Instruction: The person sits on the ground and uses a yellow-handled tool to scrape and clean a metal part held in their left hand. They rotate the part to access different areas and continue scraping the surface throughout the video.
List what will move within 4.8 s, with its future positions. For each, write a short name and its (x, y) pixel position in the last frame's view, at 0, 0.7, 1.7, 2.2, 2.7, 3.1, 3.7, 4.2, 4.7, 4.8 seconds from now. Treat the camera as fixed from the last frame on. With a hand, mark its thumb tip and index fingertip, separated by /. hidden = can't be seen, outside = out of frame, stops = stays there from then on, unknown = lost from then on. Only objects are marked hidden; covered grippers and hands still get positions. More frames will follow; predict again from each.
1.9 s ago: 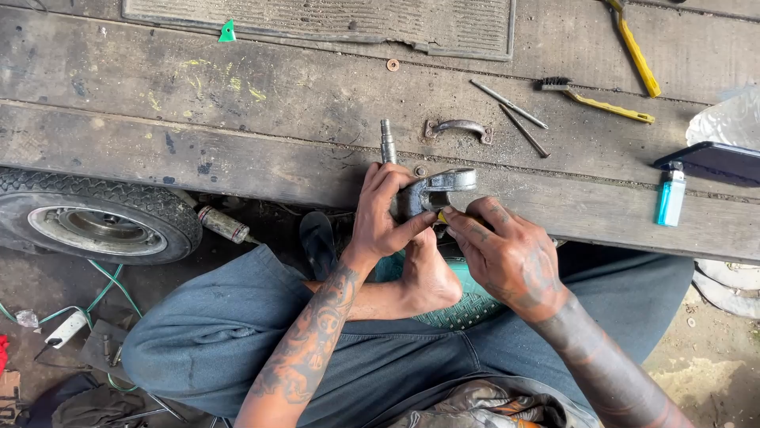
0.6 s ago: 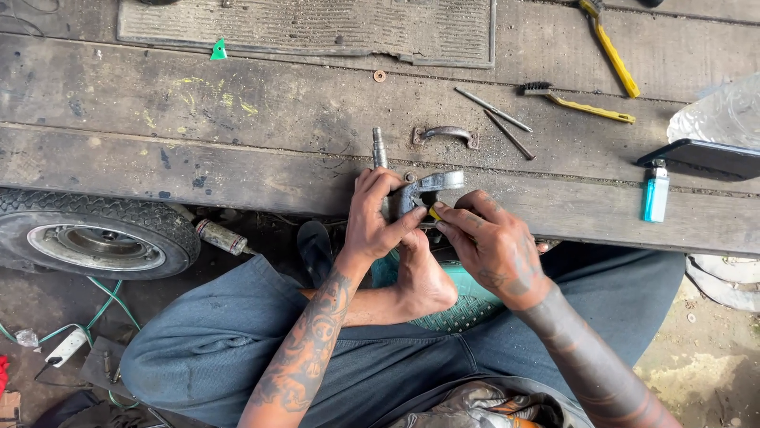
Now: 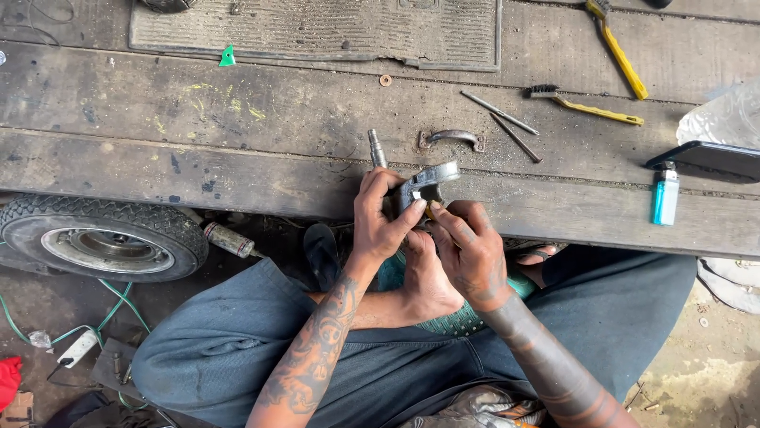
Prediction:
yellow-handled utility knife: (431, 213) (430, 216) (439, 220) (424, 217) (429, 220) (428, 223) (418, 216) (444, 211) stops
left hand: (425, 201)/(407, 189) (424, 206)/(404, 189) (418, 213)/(413, 182) (411, 211)/(403, 181) (411, 211)/(405, 185) (410, 217)/(402, 187) (407, 205)/(399, 184) (415, 222)/(406, 188) (423, 223)/(414, 184) (425, 224)/(414, 185)
right hand: (435, 218)/(431, 205) (434, 222)/(432, 213) (439, 227)/(438, 218) (424, 223)/(422, 214) (426, 229)/(426, 218) (426, 229)/(425, 218) (423, 227)/(421, 216) (447, 216)/(441, 207) (451, 206)/(458, 204) (448, 209)/(452, 207)

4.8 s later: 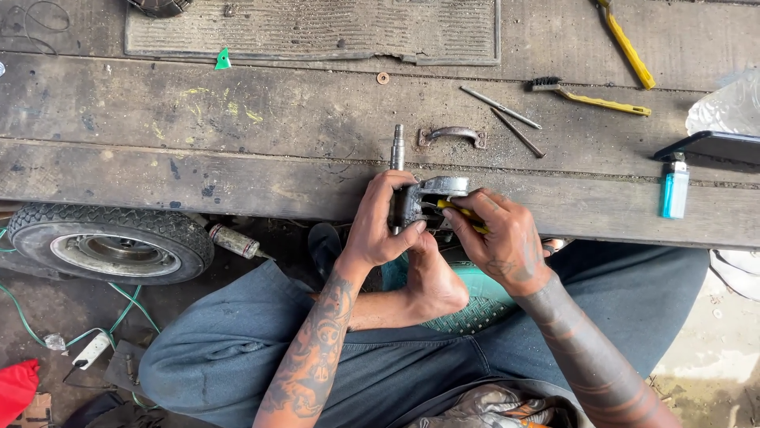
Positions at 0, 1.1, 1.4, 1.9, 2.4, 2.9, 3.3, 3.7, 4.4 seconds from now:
left hand: (426, 225)/(414, 185) (426, 223)/(416, 184) (425, 222)/(416, 182) (425, 223)/(414, 183) (435, 220)/(418, 184) (441, 217)/(422, 183) (443, 220)/(422, 186) (444, 221)/(423, 186) (436, 218)/(419, 191)
right hand: (449, 208)/(453, 207) (452, 206)/(460, 203) (449, 207)/(454, 209) (451, 212)/(456, 214) (455, 203)/(459, 203) (460, 205)/(462, 207) (462, 207)/(465, 213) (463, 201)/(467, 209) (461, 231)/(450, 219)

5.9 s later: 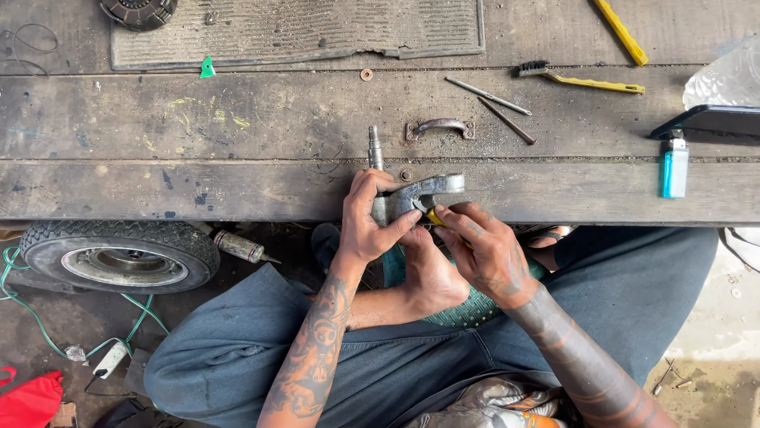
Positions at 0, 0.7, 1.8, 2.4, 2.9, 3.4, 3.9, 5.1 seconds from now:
gray metal bracket with shaft: (404, 199) (401, 196) (399, 196) (407, 195) (417, 187) (430, 181) stops
yellow-handled utility knife: (435, 216) (436, 208) (431, 209) (449, 199) (471, 194) (465, 189) (464, 198) (458, 199)
left hand: (422, 213)/(397, 192) (426, 221)/(394, 185) (411, 218)/(393, 184) (424, 217)/(403, 181) (434, 202)/(418, 169) (439, 205)/(430, 162) (453, 200)/(429, 165) (451, 196)/(430, 166)
right hand: (438, 225)/(432, 214) (435, 216)/(435, 202) (433, 218)/(429, 209) (462, 202)/(450, 195) (473, 201)/(464, 186) (472, 196)/(463, 187) (469, 204)/(459, 197) (465, 205)/(455, 202)

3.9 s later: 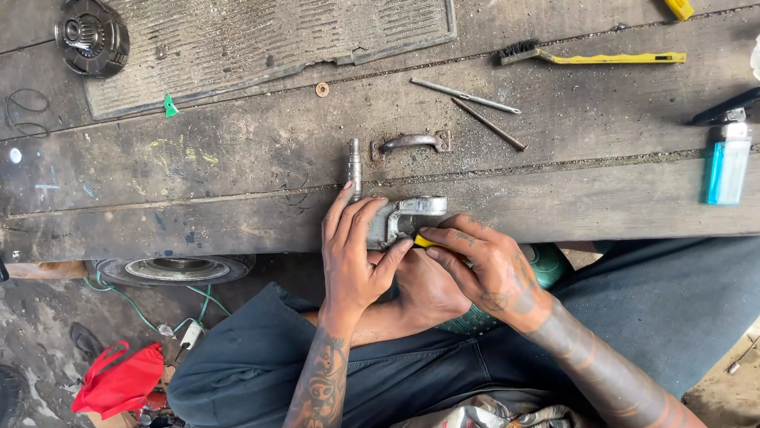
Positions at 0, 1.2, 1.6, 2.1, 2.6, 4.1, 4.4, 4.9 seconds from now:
right hand: (428, 247)/(419, 238) (422, 251)/(413, 244) (423, 253)/(416, 248) stops

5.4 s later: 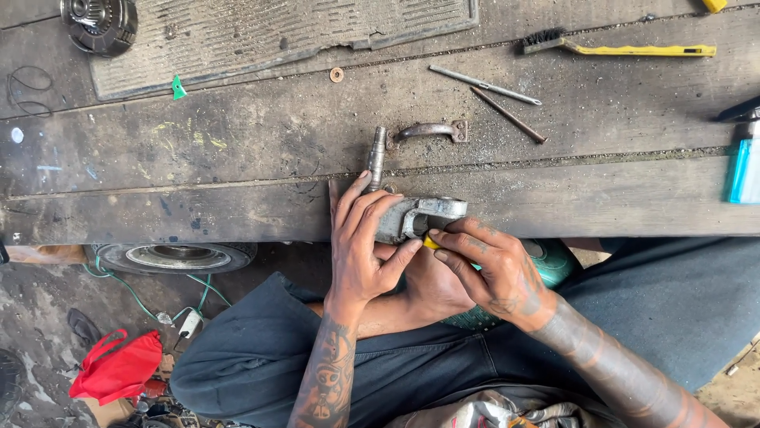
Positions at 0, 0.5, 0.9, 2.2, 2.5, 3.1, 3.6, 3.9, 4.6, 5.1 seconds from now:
left hand: (423, 241)/(402, 197) (423, 240)/(401, 196) (421, 237)/(401, 196) (423, 237)/(400, 195) (421, 237)/(399, 197) (421, 237)/(401, 197) (423, 240)/(401, 197) (426, 241)/(400, 196) (424, 233)/(394, 189) (411, 234)/(381, 182)
right hand: (434, 247)/(432, 246) (434, 244)/(427, 240) (435, 243)/(429, 242) (436, 244)/(432, 242) (435, 245)/(432, 244) (435, 244)/(433, 244) (438, 245)/(435, 244) (439, 242)/(435, 240) (453, 259)/(444, 238) (443, 255)/(433, 232)

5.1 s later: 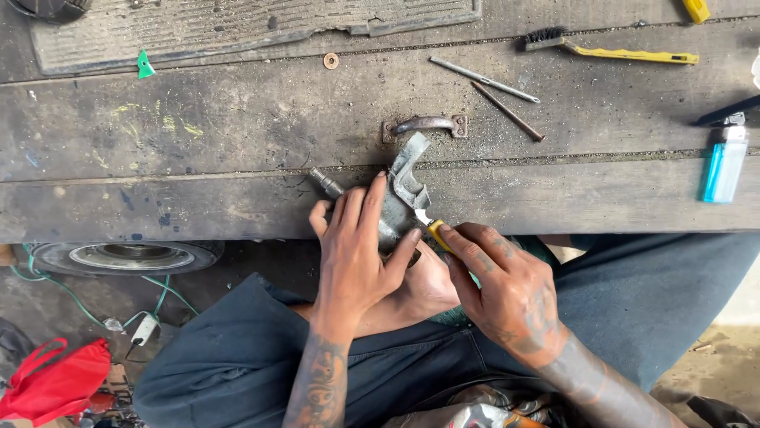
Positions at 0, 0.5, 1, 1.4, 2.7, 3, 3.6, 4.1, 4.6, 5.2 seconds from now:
gray metal bracket with shaft: (398, 206) (392, 201) (391, 202) (392, 200) (392, 199) (393, 199) (387, 198) stops
yellow-handled utility knife: (438, 232) (428, 225) (428, 222) (428, 221) (495, 197) (484, 235) (429, 224) (427, 220) (428, 217) (428, 214)
left hand: (417, 230)/(384, 175) (415, 216)/(385, 187) (414, 215)/(385, 187) (414, 215)/(385, 187) (415, 226)/(382, 178) (430, 219)/(369, 177) (411, 213)/(366, 188) (408, 212)/(365, 187) (412, 210)/(371, 204) (413, 209)/(372, 202)
right hand: (451, 251)/(441, 228) (441, 256)/(428, 224) (449, 264)/(428, 222) (445, 263)/(429, 221) (499, 214)/(495, 191) (486, 258)/(483, 222) (438, 246)/(433, 220) (443, 247)/(427, 220) stops

